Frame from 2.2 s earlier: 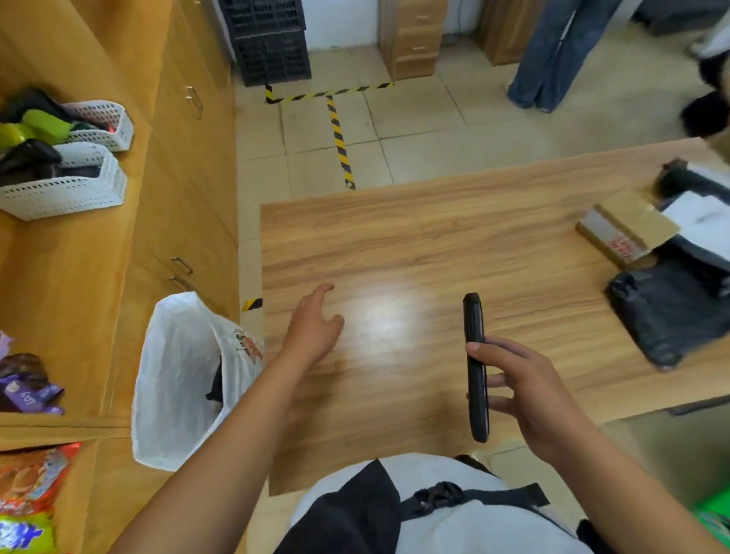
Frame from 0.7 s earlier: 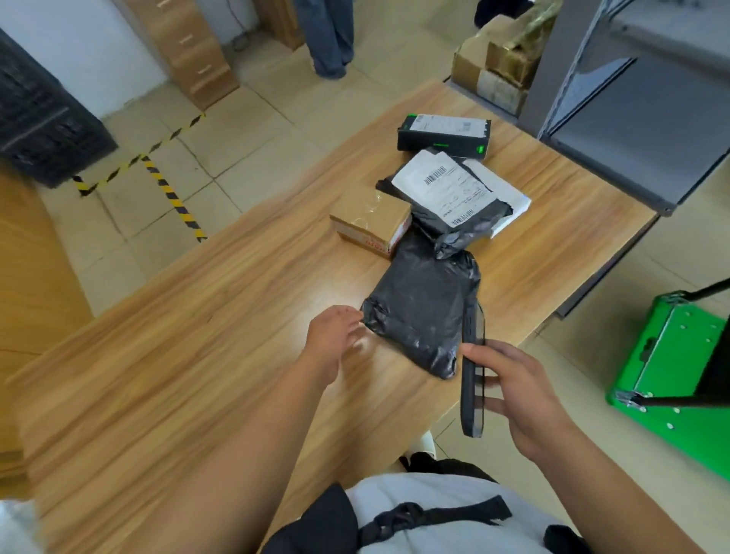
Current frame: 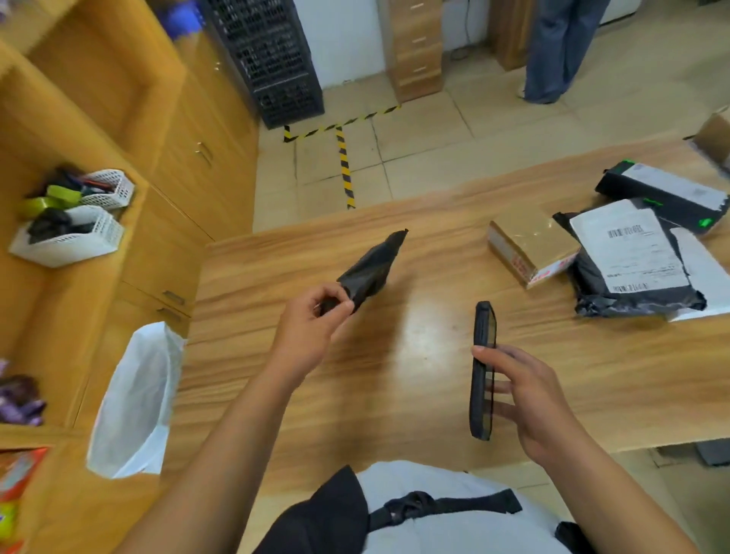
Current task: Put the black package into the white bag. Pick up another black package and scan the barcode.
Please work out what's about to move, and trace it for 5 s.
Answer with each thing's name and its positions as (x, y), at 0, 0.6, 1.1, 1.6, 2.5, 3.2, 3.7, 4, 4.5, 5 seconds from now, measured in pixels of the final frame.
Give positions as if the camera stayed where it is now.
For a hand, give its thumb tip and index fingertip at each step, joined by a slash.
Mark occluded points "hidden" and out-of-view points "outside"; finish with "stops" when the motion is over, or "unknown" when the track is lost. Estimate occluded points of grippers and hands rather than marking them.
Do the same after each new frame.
black handheld barcode scanner: (482, 370) (495, 394) (494, 404) (452, 421) (388, 504) (390, 536) (339, 477) (319, 454) (228, 405) (207, 419)
black plastic package with small label: (365, 275) (386, 352) (371, 359) (337, 363) (327, 394) (318, 407) (307, 399) (266, 411) (136, 400) (81, 390)
left hand: (351, 303)/(350, 306) (390, 368)/(381, 358) (382, 374)/(347, 324) (333, 352)/(336, 330) (333, 393)/(363, 377) (321, 418)/(353, 384) (310, 415)/(343, 361) (276, 437)/(296, 365) (163, 409)/(137, 383) (109, 386)/(69, 393)
right hand: (471, 350)/(471, 350) (484, 371)/(483, 369) (482, 382)/(484, 377) (436, 399)/(450, 392) (347, 518)/(389, 470) (350, 547)/(395, 499) (287, 473)/(374, 409) (282, 444)/(351, 394) (202, 408)/(238, 357) (194, 420)/(208, 380)

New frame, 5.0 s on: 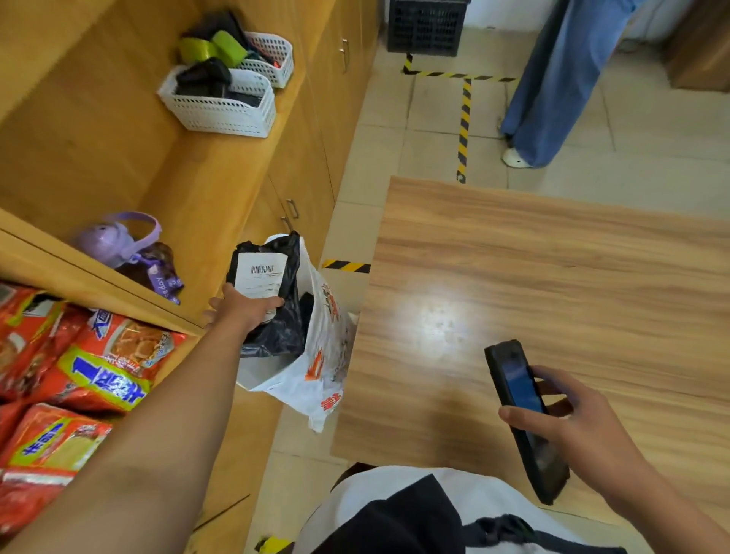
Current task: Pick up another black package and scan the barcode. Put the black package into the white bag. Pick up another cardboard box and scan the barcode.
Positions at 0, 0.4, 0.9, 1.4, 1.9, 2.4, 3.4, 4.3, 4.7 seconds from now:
black handheld barcode scanner: (527, 420) (535, 430) (652, 494) outside outside outside outside outside outside
black plastic package with small label: (267, 297) (290, 310) (292, 332) stops
small brown cardboard box: outside outside outside outside outside outside (663, 420) (636, 455) (654, 456)
left hand: (283, 299)/(230, 288) (323, 320)/(312, 308) (508, 375)/(518, 369) (715, 407)/(729, 404) outside outside (670, 420)/outside (691, 466)/(640, 446) (696, 471)/(633, 399)
right hand: (497, 411)/(520, 370) (514, 423)/(538, 368) (630, 476)/(667, 437) outside outside outside outside outside outside

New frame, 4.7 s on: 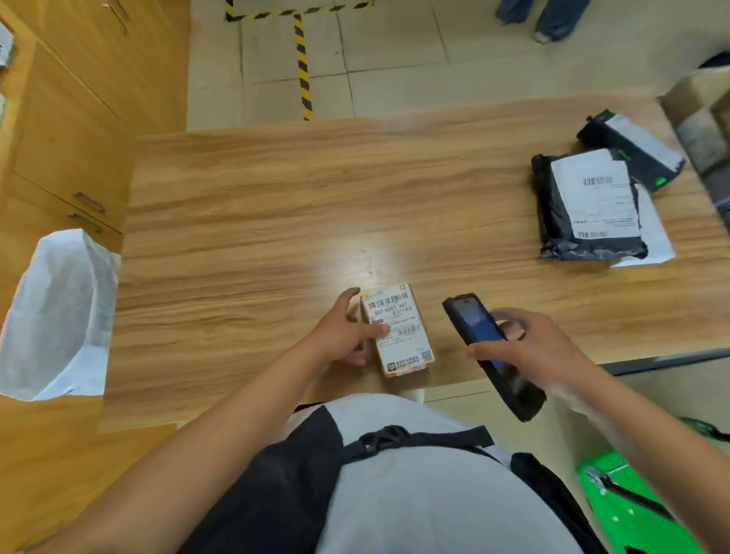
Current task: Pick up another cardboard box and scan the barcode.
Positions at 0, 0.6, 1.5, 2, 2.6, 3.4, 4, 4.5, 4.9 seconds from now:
black handheld barcode scanner: (494, 355) (502, 420) (470, 431) (421, 408) (279, 322) (204, 330) (295, 325) (559, 361) (679, 359)
small brown cardboard box: (397, 330) (399, 329) (393, 329) (386, 323) (197, 281) (1, 315) hidden hidden hidden
left hand: (387, 332)/(359, 290) (388, 326)/(376, 297) (380, 320)/(401, 269) (395, 356)/(380, 281) (184, 295)/(161, 253) outside (218, 264)/(225, 252) (449, 275)/(455, 276) (567, 253)/(542, 251)
right hand: (466, 350)/(481, 314) (453, 419)/(497, 405) (424, 413)/(466, 400) (396, 387)/(438, 373) (250, 313)/(292, 270) (175, 330)/(203, 280) (266, 318)/(313, 279) (548, 339)/(571, 331) (672, 336)/(686, 331)

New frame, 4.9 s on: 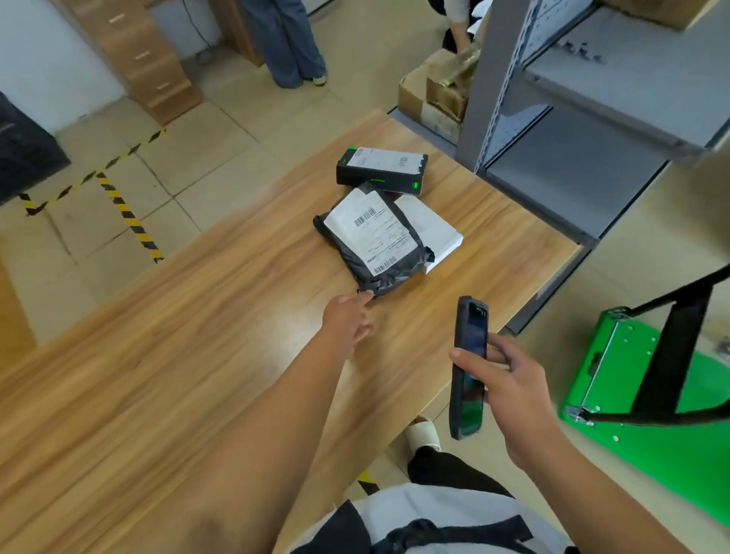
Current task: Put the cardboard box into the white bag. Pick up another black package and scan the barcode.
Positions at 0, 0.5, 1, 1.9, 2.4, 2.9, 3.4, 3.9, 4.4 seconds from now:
black handheld barcode scanner: (469, 367) (473, 317) (413, 326) (457, 321) (376, 383) (338, 419) (326, 469) (319, 489) (335, 462)
black plastic package with large label: (374, 238) (358, 266) (335, 366) (264, 391) (265, 430) (264, 430) (255, 430) (254, 431) (259, 426)
left hand: (373, 296)/(361, 299) (334, 326)/(334, 325) (307, 418)/(316, 414) (285, 388)/(217, 367) (266, 456)/(218, 439) (277, 446)/(226, 412) (284, 453)/(239, 402) (287, 454)/(238, 402) (283, 450)/(250, 391)
right hand: (450, 352)/(465, 334) (454, 305)/(464, 287) (392, 321)/(400, 307) (435, 314)/(446, 289) (350, 383)/(361, 347) (305, 428)/(320, 369) (289, 510)/(323, 447) (284, 530)/(325, 465) (294, 495)/(322, 434)

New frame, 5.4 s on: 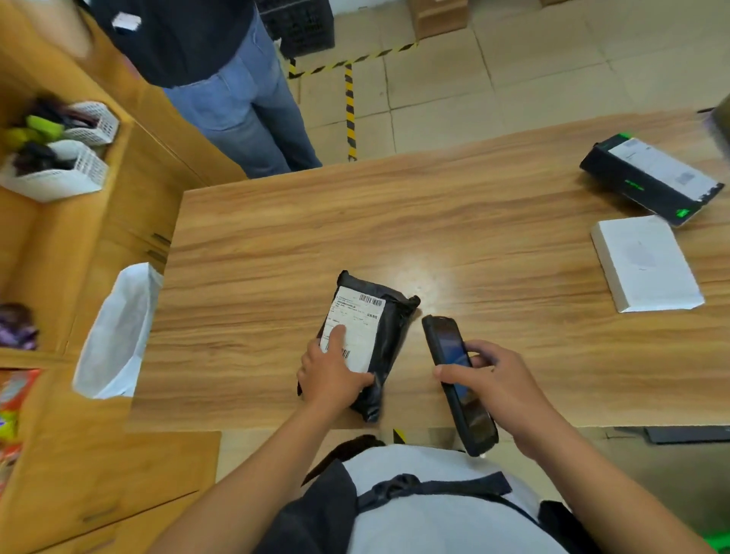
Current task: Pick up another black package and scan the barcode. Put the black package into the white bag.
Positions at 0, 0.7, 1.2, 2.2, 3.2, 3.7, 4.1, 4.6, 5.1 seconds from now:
black handheld barcode scanner: (460, 384) (290, 355) (170, 361) (183, 346) (674, 414) (720, 442) (654, 365) (543, 339) (506, 345)
black plastic package with large label: (359, 342) (148, 329) (51, 325) (78, 335) hidden hidden hidden hidden hidden
flat white box: (647, 264) (647, 264) (647, 264) (647, 264) (647, 264) (618, 266) (475, 314) (402, 330) (353, 318)
left hand: (372, 373)/(338, 326) (183, 352)/(141, 325) (85, 341)/(50, 324) (157, 326)/(161, 315) (615, 299)/(622, 268) (658, 314)/(658, 280) (488, 358)/(504, 313) (413, 362)/(388, 311) (331, 345)/(322, 311)
right hand: (431, 370)/(446, 345) (258, 352)/(290, 317) (143, 360)/(183, 324) (155, 341)/(201, 309) (656, 384)/(683, 380) (706, 408)/(721, 406) (636, 342)/(655, 332) (524, 322)/(544, 302) (487, 330)/(506, 312)

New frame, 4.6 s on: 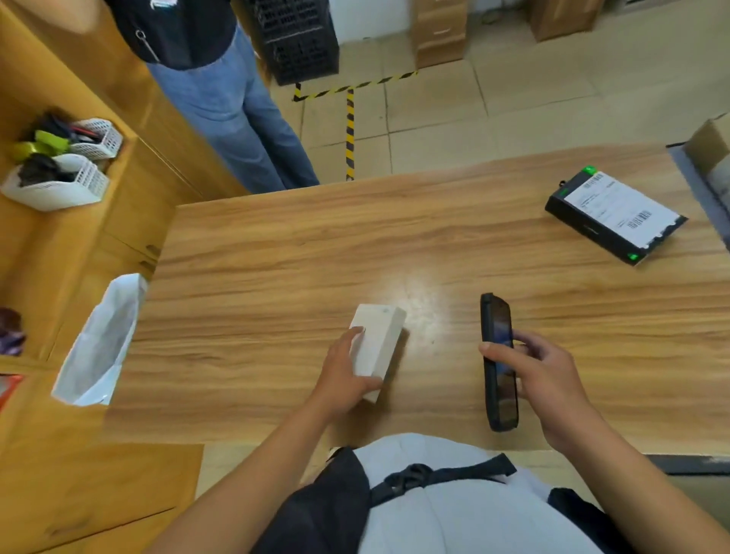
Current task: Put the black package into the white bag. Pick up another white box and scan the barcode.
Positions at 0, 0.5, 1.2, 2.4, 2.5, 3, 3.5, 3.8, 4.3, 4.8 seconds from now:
black handheld barcode scanner: (498, 361) (465, 366) (416, 377) (327, 421) (325, 422) (334, 428) (301, 389) (262, 367) (119, 354) (90, 366)
flat white box: (374, 347) (325, 334) (313, 338) (297, 354) (296, 355) (287, 361) (255, 374) (193, 368) (58, 335) (62, 336)
left hand: (380, 380)/(360, 329) (300, 360)/(294, 326) (339, 349)/(289, 330) (281, 362)/(273, 328) (280, 362)/(274, 328) (262, 356)/(278, 322) (245, 424)/(235, 354) (206, 406)/(174, 368) (80, 354)/(45, 345) (76, 348)/(48, 340)
right hand: (479, 343)/(502, 324) (446, 351)/(467, 333) (395, 360)/(421, 339) (298, 429)/(335, 405) (293, 428)/(332, 404) (302, 434)/(341, 415) (276, 384)/(300, 358) (237, 363)/(253, 345) (105, 355)/(117, 331) (62, 362)/(116, 342)

